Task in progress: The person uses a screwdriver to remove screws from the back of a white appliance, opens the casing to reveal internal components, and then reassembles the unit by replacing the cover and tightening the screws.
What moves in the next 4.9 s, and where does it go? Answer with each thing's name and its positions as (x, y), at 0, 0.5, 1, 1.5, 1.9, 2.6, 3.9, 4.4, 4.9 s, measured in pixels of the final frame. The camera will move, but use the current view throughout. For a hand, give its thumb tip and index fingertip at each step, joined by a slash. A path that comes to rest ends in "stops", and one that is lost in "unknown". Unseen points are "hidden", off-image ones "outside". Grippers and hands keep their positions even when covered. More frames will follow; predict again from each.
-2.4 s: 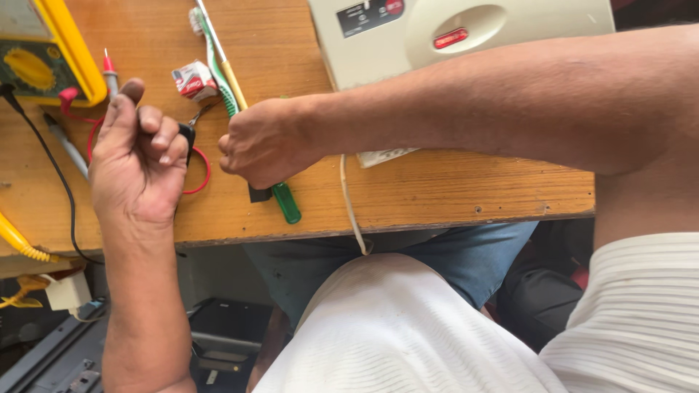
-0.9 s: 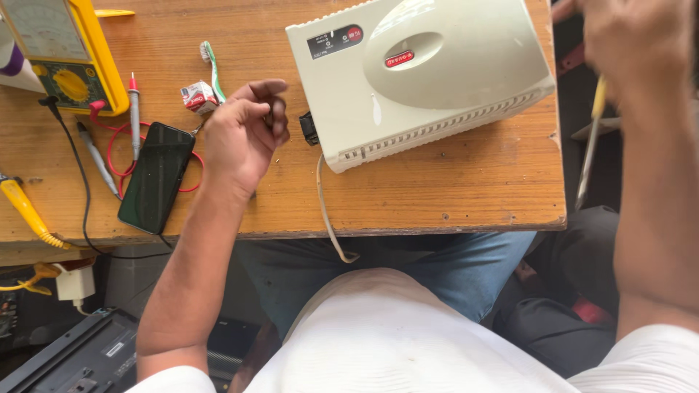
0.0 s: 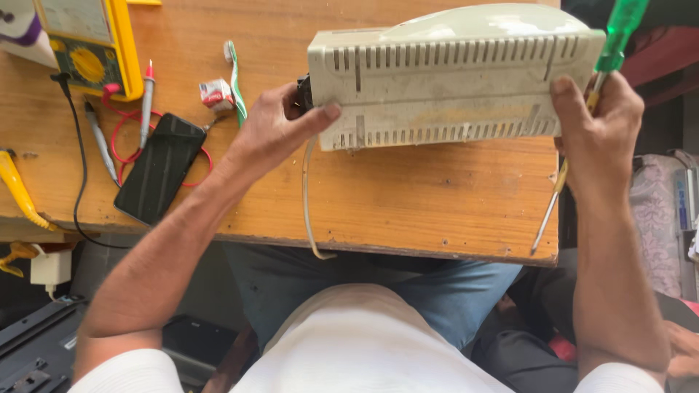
white voltage stabilizer appliance: (453, 79) (446, 43) (434, 22) (437, 26) (441, 36) stops
long screwdriver with green handle and yellow sleeve: (584, 120) (579, 83) (566, 34) (555, 36) (566, 30) (635, 158) (450, 195) (471, 190) (484, 194)
left hand: (336, 111)/(327, 108) (341, 105)/outside (338, 82)/outside (321, 85)/outside outside outside outside/(421, 12) outside/(459, 19) outside/(482, 26)
right hand: (561, 81)/(561, 92) (567, 28)/(572, 38) outside outside outside (648, 170)/(640, 160) (461, 259)/(466, 220) (473, 251)/(484, 217) (489, 256)/(498, 216)

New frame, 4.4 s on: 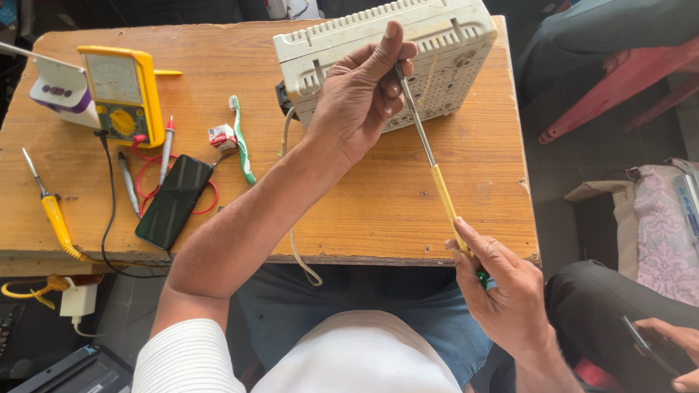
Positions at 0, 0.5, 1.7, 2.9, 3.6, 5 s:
long screwdriver with green handle and yellow sleeve: (446, 199) (462, 203) (498, 189) (492, 162) (497, 164) (507, 161)
left hand: (392, 35)/(408, 56) (415, 40)/(431, 60) (453, 60)/(467, 64) (394, 78)/(366, 22) (388, 85)/(366, 29) (394, 78)/(378, 24)
right hand: (457, 257)/(459, 221) (475, 262)/(477, 222) (526, 290)/(549, 285) (521, 254)/(541, 246) (533, 256)/(568, 258) (551, 246)/(570, 239)

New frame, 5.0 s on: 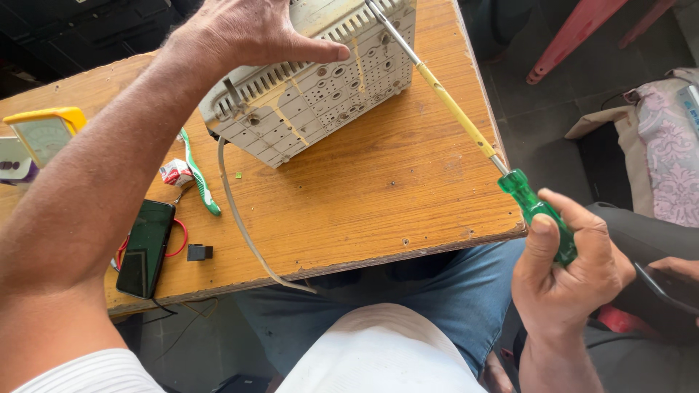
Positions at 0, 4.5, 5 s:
long screwdriver with green handle and yellow sleeve: (470, 129) (491, 116) (490, 121)
right hand: (533, 212)/(553, 200) (544, 210)/(586, 198) (545, 212)/(578, 192)

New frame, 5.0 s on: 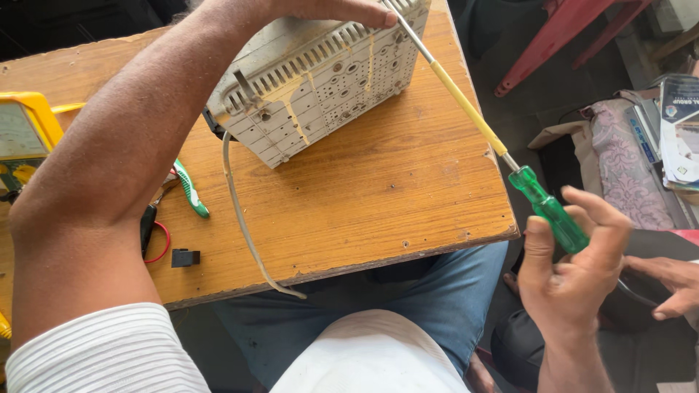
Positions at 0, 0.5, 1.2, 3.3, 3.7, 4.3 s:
long screwdriver with green handle and yellow sleeve: (486, 129) (487, 137) (494, 127) (550, 129) (429, 181) (357, 201)
right hand: (538, 215)/(565, 197) (531, 218)/(565, 208) (538, 219)/(571, 217) (588, 215)/(600, 191) (487, 250)/(490, 218) (417, 266)/(420, 236)

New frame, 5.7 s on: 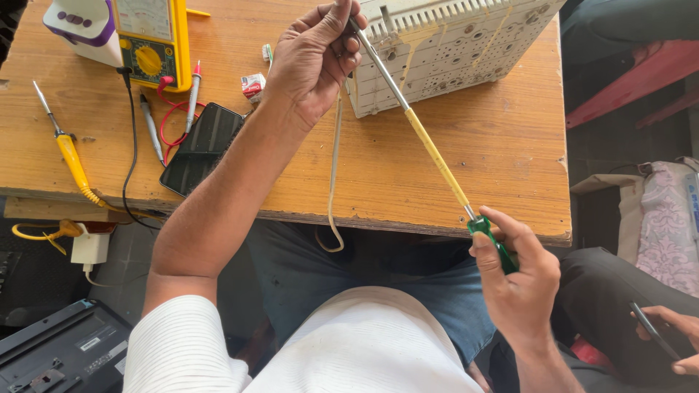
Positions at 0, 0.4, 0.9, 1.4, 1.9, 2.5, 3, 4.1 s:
long screwdriver with green handle and yellow sleeve: (437, 162) (434, 167) (446, 164) (431, 159) (445, 164) (461, 163) (449, 149) (436, 155)
left hand: (340, 3)/(352, 14) outside/(358, 8) (357, 58)/(331, 27) (356, 74)/(335, 21) (358, 75)/(337, 25) (358, 76)/(337, 13) (328, 47)/(309, 4) (339, 3)/(316, 13)
right hand: (474, 237)/(486, 210) (465, 254)/(482, 229) (473, 256)/(486, 232) (449, 249)/(458, 220) (475, 259)/(501, 240) (506, 252)/(522, 239) (488, 230)/(524, 228) (479, 246)/(502, 228)

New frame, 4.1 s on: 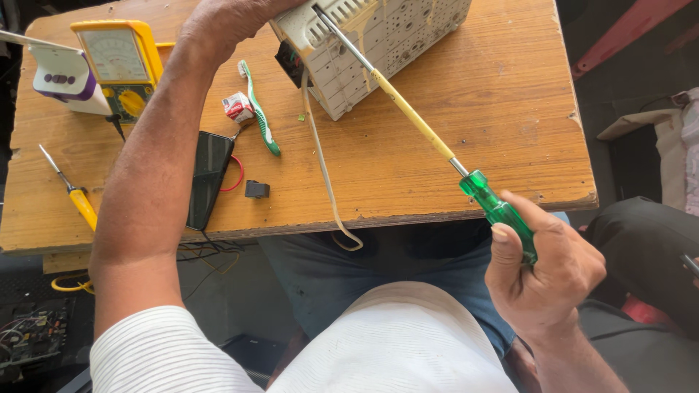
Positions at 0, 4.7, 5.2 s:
white voltage stabilizer appliance: (368, 38) (368, 38) (390, 13)
long screwdriver with green handle and yellow sleeve: (431, 136) (474, 138) outside
left hand: outside/(286, 14) (300, 21)/outside (336, 125)/(281, 47)
right hand: (493, 225)/(516, 201) (542, 232)/(530, 220) outside

